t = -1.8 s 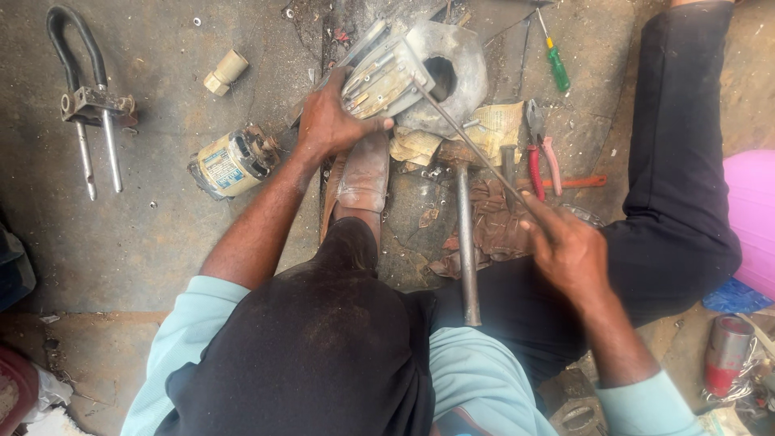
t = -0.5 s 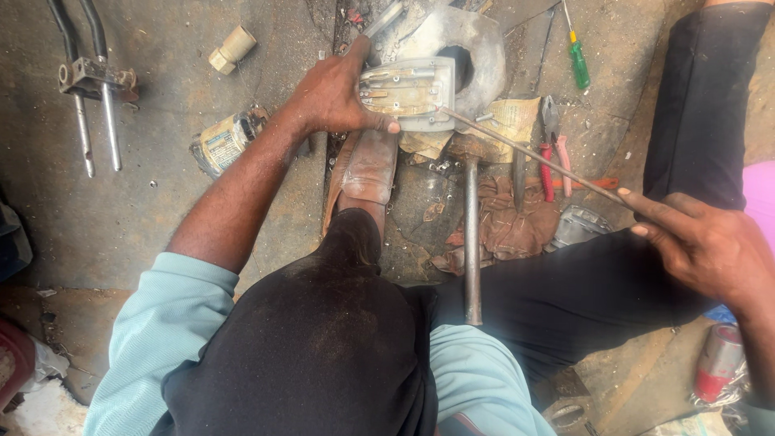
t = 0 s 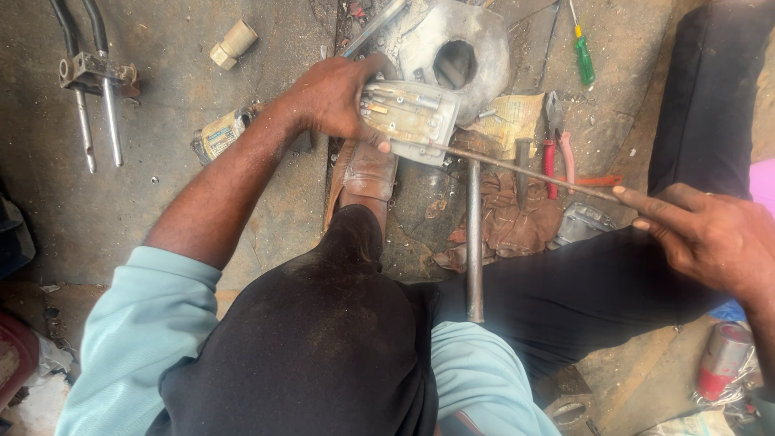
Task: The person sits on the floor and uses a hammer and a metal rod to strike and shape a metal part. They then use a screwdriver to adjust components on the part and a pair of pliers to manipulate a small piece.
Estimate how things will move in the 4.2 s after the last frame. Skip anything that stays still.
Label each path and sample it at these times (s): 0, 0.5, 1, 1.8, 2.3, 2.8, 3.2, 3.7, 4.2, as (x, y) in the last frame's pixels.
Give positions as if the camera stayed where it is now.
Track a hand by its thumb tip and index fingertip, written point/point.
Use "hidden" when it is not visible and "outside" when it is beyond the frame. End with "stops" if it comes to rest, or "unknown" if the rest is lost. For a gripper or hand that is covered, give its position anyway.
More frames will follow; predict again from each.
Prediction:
grey metal iron soleplate: (404, 119) (403, 128) (393, 111) (298, 53) (285, 49) (288, 67) (309, 94) (285, 50) (296, 91)
long screwdriver with dark green handle: (559, 184) (551, 180) (531, 180) (427, 206) (425, 224) (454, 242) (481, 267) (427, 240) (466, 266)
left hand: (383, 155)/(384, 85) (391, 164)/(380, 97) (385, 127)/(374, 66) outside outside (292, 45)/(312, 25) (323, 102)/(334, 48) (249, 25)/outside (298, 90)/outside
right hand: (641, 228)/(621, 194) (625, 201)/(637, 202) (568, 201)/(575, 200) (502, 295)/(482, 243) (508, 313)/(481, 270) (540, 320)/(515, 287) (573, 329)/(541, 298) (489, 325)/(470, 283) (552, 331)/(522, 298)

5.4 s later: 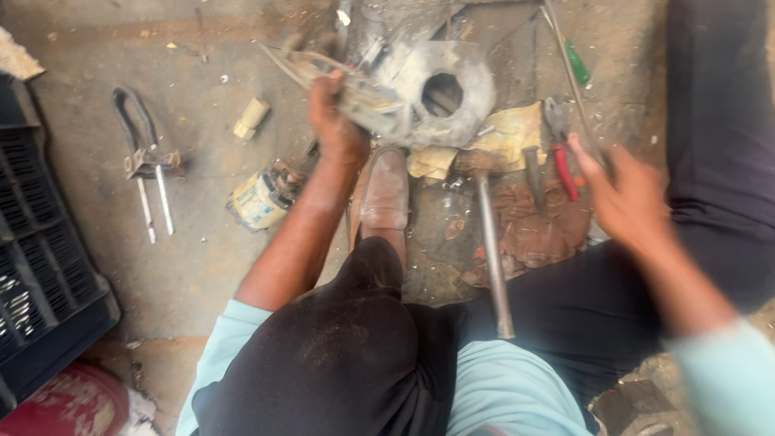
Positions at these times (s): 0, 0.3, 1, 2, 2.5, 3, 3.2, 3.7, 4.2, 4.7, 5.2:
grey metal iron soleplate: (345, 92) (393, 108) (408, 123) (411, 105) (419, 101) (416, 105) (413, 105) (404, 113) (397, 127) stops
long screwdriver with dark green handle: (576, 94) (590, 67) (580, 61) stops
pliers with red and pink handles: (562, 148) (562, 148) (562, 126) (476, 159) (487, 148) (486, 126) (482, 130) (468, 135) (461, 139) (446, 141) (447, 149)
left hand: (334, 79)/(339, 67) (382, 114)/(358, 84) (406, 152)/(381, 134) (415, 153)/(374, 134) (420, 153)/(381, 136) (404, 156)/(403, 110) (396, 161)/(401, 107) (399, 168)/(391, 103) (391, 160)/(372, 112) (386, 165)/(363, 106) (379, 167)/(367, 107)
right hand: (585, 161)/(604, 151) (575, 119)/(602, 106) (567, 172)/(581, 145) (493, 209)/(483, 166) (506, 194)/(516, 136) (514, 164)/(509, 114) (500, 173)/(503, 113) (517, 159)/(514, 142) (490, 152)/(503, 128) (489, 176)/(499, 150) (486, 191)/(492, 159)

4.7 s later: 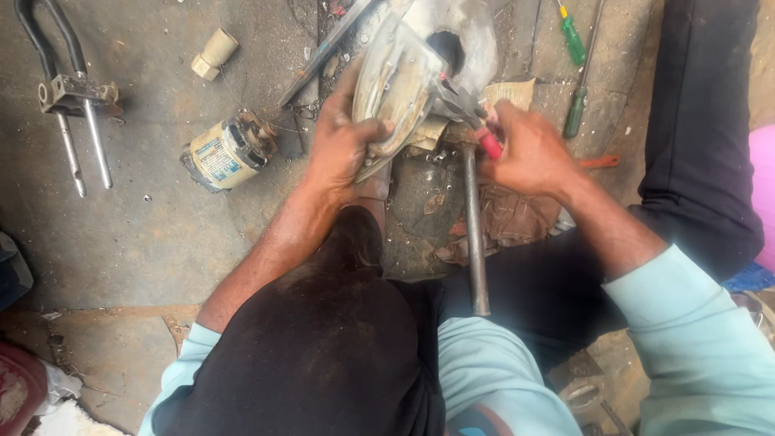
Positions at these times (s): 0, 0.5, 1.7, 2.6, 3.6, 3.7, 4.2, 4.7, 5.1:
grey metal iron soleplate: (394, 91) (396, 95) (382, 93) (366, 56) (339, 106) (330, 121) (298, 141) (291, 124) (313, 133)
pliers with red and pink handles: (475, 121) (475, 133) (454, 131) (438, 126) (499, 75) (518, 53) (536, 31) (536, 64) (512, 80)
left hand: (388, 137)/(366, 65) (381, 139)/(369, 68) (374, 126)/(360, 84) (363, 102)/(332, 35) (344, 144)/(310, 93) (332, 159)/(297, 108) (301, 174)/(267, 129) (295, 161)/(256, 115) (322, 173)/(283, 124)
right hand: (489, 162)/(501, 136) (484, 178)/(494, 145) (460, 150)/(481, 128) (430, 171)/(424, 154) (477, 100)/(483, 88) (497, 72)/(496, 69) (516, 58)/(529, 36) (544, 74)/(559, 40) (393, 116)/(399, 96)

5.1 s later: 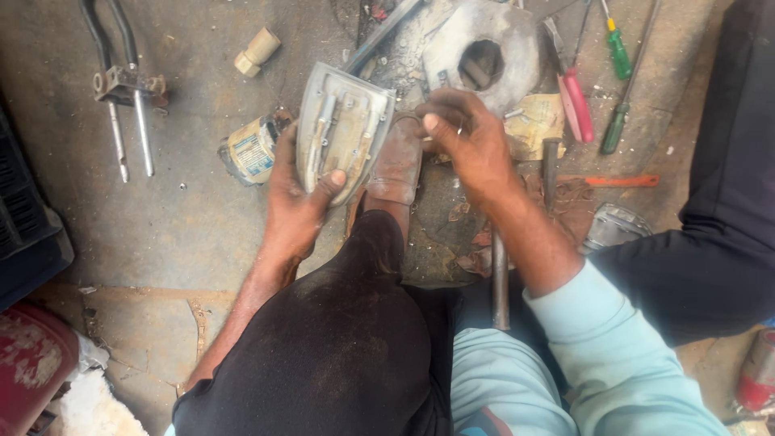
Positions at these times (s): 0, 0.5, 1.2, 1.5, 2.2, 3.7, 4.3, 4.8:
grey metal iron soleplate: (341, 133) (362, 145) (309, 173) (314, 143) (339, 132) (301, 134) (341, 154) (345, 64)
left hand: (349, 176)/(311, 122) (361, 189)/(327, 126) (293, 213)/(284, 151) (300, 186)/(286, 118) (328, 174)/(314, 113) (292, 169)/(264, 112) (326, 191)/(310, 127) (331, 100)/(308, 64)
right hand: (426, 120)/(432, 98) (466, 83)/(467, 60) (570, 38)/(577, 30) (536, 55)/(543, 44) (438, 148)/(433, 166) (598, 33)/(588, 38) (411, 136)/(403, 117) (438, 142)/(440, 120)

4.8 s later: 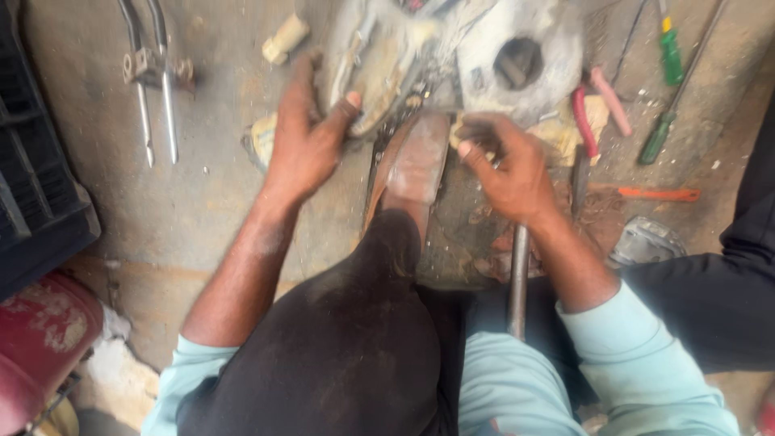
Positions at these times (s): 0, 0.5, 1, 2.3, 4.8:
grey metal iron soleplate: (373, 61) (400, 76) (403, 69) outside hidden
left hand: (356, 98)/(334, 59) (377, 107)/(363, 70) (419, 124)/(406, 88) (456, 157)/(447, 153) (443, 145)/(440, 139)
right hand: (463, 147)/(467, 123) (441, 133)/(451, 113) (434, 143)/(427, 137) outside unknown

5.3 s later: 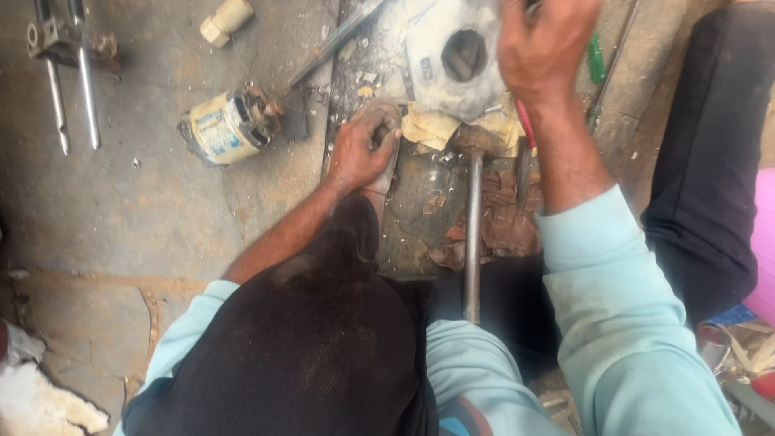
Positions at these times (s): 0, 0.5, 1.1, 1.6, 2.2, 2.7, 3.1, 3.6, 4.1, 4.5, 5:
grey metal iron soleplate: hidden outside outside outside outside (469, 0) outside outside outside outside outside
left hand: (396, 127)/(391, 118) (396, 130)/(391, 124) (392, 131)/(390, 115) (389, 133)/(384, 119) (388, 147)/(382, 127) (379, 147)/(374, 137) (382, 127)/(377, 111) (383, 116)/(372, 94) (380, 127)/(375, 116) (381, 136)/(372, 121) (380, 136)/(373, 124)

